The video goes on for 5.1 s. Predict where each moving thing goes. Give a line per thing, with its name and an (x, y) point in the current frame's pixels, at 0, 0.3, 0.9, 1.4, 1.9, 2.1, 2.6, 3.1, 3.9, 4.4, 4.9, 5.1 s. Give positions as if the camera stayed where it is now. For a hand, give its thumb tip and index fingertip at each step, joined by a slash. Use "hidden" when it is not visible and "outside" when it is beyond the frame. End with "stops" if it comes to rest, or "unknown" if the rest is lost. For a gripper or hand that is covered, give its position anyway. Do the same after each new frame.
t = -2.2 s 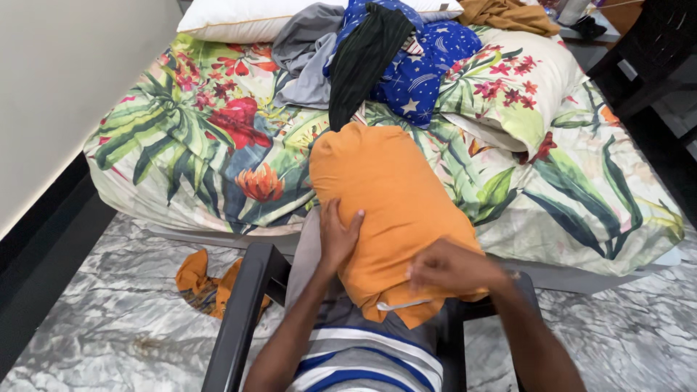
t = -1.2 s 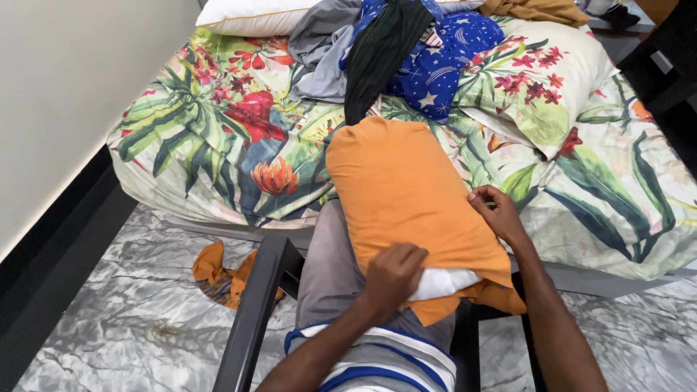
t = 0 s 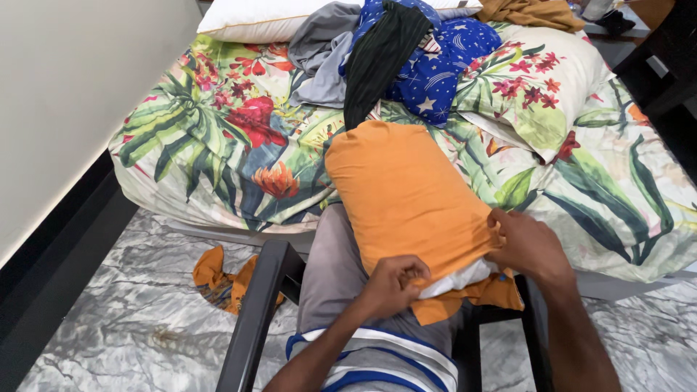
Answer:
pillow in orange pillowcase: (412, 209) (418, 204) (428, 207) (434, 215) (426, 210) (406, 214) (391, 249) (392, 251) (397, 260) (392, 266) stops
left hand: (416, 286)/(426, 278) (414, 247)/(420, 241) (448, 312)/(452, 304) (390, 208)/(363, 193) (365, 192)/(376, 195) (338, 183)/(351, 183) (352, 201)/(339, 182) (387, 172)/(385, 169) (383, 159)/(381, 161) (376, 191)/(360, 188) (356, 186)/(347, 190) (354, 189)/(341, 196)
right hand: (493, 250)/(492, 222) (516, 217)/(520, 204) (532, 201)/(536, 198) (562, 223)/(560, 230) (512, 214)/(509, 202) (495, 253)/(480, 234) (461, 228)/(459, 214) (423, 173)/(425, 170) (434, 167)/(434, 173) (418, 200)/(432, 202) (435, 205)/(438, 211) (434, 205)/(440, 221)

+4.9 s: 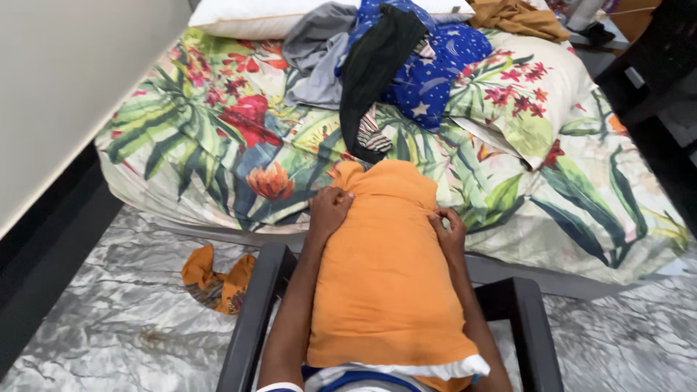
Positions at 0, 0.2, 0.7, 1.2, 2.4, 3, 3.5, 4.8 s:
pillow in orange pillowcase: (387, 270) (386, 272) (382, 271) (383, 281) (409, 250) (399, 245) (402, 251) (397, 260)
left hand: (354, 194)/(345, 198) (351, 196)/(338, 203) (338, 198)/(331, 195) (348, 204)/(337, 215) (351, 178)/(349, 168) (360, 158)/(351, 162) (356, 163)/(356, 168) (360, 175)/(358, 182)
right hand: (430, 214)/(432, 219) (429, 213)/(433, 228) (422, 213)/(430, 205) (406, 220)/(422, 224) (376, 193)/(376, 186) (429, 164)/(434, 162) (439, 166)/(441, 169) (415, 174)/(419, 184)

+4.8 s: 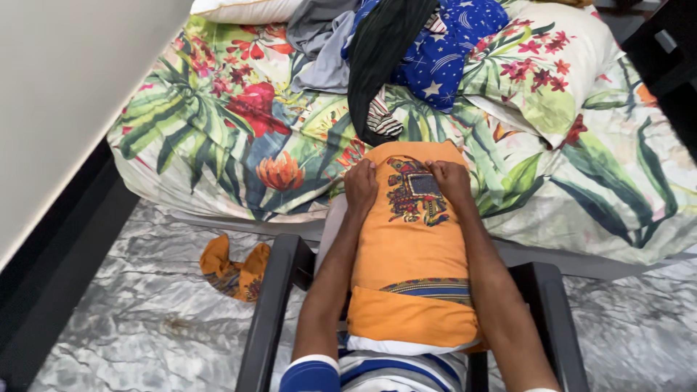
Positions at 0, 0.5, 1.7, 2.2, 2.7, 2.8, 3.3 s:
left hand: (371, 163)/(369, 170) (387, 154)/(384, 150) (428, 170)/(413, 172) (413, 170)/(405, 175) (408, 176)/(391, 172) (405, 174)/(389, 173) (402, 183)/(380, 180)
right hand: (429, 160)/(433, 170) (434, 159)/(437, 157) (433, 164)/(441, 176) (430, 173)/(441, 185) (441, 185)/(450, 185) stops

